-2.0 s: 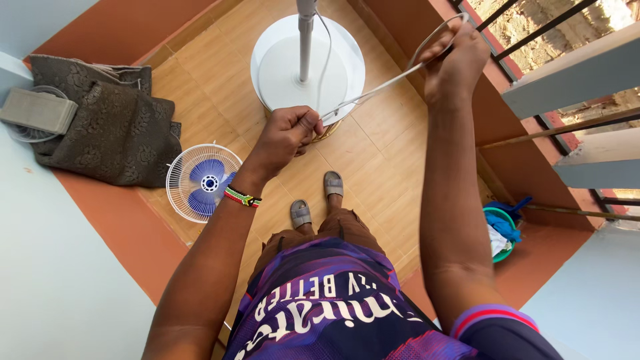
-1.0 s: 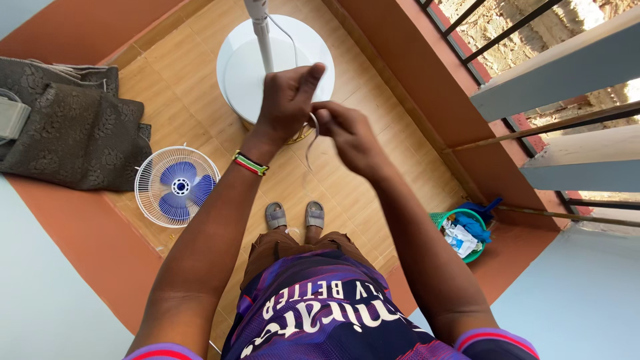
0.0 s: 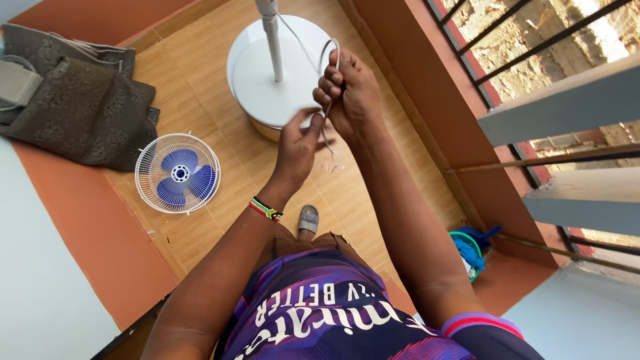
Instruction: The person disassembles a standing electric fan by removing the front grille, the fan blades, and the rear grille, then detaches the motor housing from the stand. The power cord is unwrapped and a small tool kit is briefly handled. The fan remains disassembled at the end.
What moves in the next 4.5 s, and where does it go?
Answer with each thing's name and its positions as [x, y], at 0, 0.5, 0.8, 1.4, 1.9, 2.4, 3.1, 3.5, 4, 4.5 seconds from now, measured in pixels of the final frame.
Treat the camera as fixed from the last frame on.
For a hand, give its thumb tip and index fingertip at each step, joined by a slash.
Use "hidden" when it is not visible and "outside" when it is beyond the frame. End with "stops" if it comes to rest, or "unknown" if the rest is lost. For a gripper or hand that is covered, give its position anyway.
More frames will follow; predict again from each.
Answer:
white power cord: [333, 85] [324, 90] [312, 109] [317, 102] [309, 102] [322, 103] [325, 93] [306, 133] [301, 137] [301, 137]
black twist tie: hidden hidden hidden hidden hidden hidden hidden [306, 117] [233, 168] outside
left hand: [318, 115]/[321, 112] [324, 118]/[328, 122] [316, 123]/[321, 131] [307, 129]/[310, 130] [296, 121]/[288, 127] [322, 143]/[317, 141] [316, 120]/[312, 119] [299, 110]/[305, 112] [244, 163]/[247, 164] outside
right hand: [344, 52]/[336, 65] [347, 66]/[330, 71] [330, 98]/[308, 115] [326, 77]/[325, 83] [296, 101]/[311, 115] [321, 91]/[327, 103] [336, 99]/[328, 101] [336, 110]/[323, 98] [260, 154]/[246, 135] [62, 283]/[76, 263]

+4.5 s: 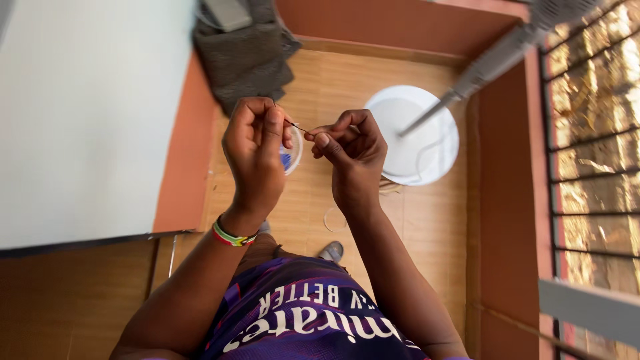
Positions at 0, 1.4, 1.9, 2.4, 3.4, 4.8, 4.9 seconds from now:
black twist tie: [296, 126] outside outside outside outside hidden hidden
blue screwdriver bit holder: hidden hidden outside outside [293, 75] [444, 142] [441, 143]
clear plastic tool kit cap: hidden hidden hidden outside [326, 106] [414, 150] [406, 152]
left hand: [276, 108]/[279, 113] outside [79, 50]/[54, 23] outside [332, 137]/[331, 97] [414, 175]/[416, 153] [412, 175]/[413, 155]
right hand: [320, 132]/[339, 127] [30, 153]/[20, 140] [134, 49]/[132, 37] outside [281, 110]/[297, 94] [403, 167]/[449, 122] [405, 175]/[451, 124]

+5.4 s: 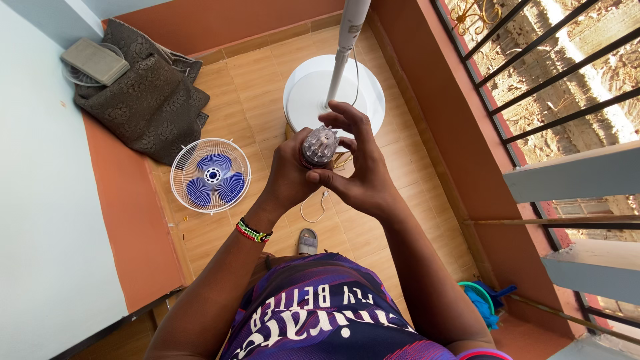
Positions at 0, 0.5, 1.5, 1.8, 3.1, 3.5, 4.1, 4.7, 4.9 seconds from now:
blue screwdriver bit holder: [316, 154] [315, 157] [318, 157] [318, 158] [314, 152] [293, 143] [131, 191] outside outside
clear plastic tool kit cap: [320, 145] [365, 120] [333, 131] [335, 132] [334, 133] [326, 132] [200, 141] outside outside
orange and black screwdriver handle: hidden [317, 149] [326, 151] [328, 153] [344, 151] [387, 127] [209, 156] outside outside
left hand: [337, 163]/[325, 147] [336, 169]/[330, 147] [336, 162]/[324, 144] [337, 163]/[324, 144] [335, 163]/[321, 143] [318, 150]/[303, 133] [173, 182]/[132, 175] outside outside
right hand: [307, 178]/[333, 109] [359, 146]/[390, 81] [331, 154]/[330, 141] [332, 156]/[333, 147] [327, 159]/[325, 151] [351, 129]/[360, 113] [177, 174]/[173, 132] outside outside

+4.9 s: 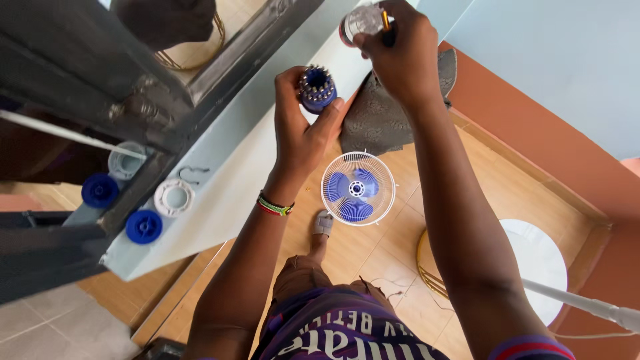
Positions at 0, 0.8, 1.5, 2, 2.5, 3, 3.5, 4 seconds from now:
blue screwdriver bit holder: [317, 89] [331, 24] [340, 5] [340, 5] hidden hidden hidden hidden
clear plastic tool kit cap: [362, 24] outside outside outside hidden hidden hidden hidden
orange and black screwdriver handle: [386, 26] [380, 55] [387, 60] [566, 235] [573, 353] outside outside outside
small metal screwdriver bit: hidden hidden hidden [534, 227] [607, 341] outside outside outside
left hand: [340, 101]/[312, 74] [348, 38]/[316, 7] [353, 64]/[343, 31] [530, 229]/[534, 224] [609, 330]/[613, 324] outside outside outside
right hand: [360, 41]/[373, 14] [358, 53]/[355, 43] [365, 61]/[368, 43] [558, 228]/[544, 220] [559, 344]/outside outside outside outside

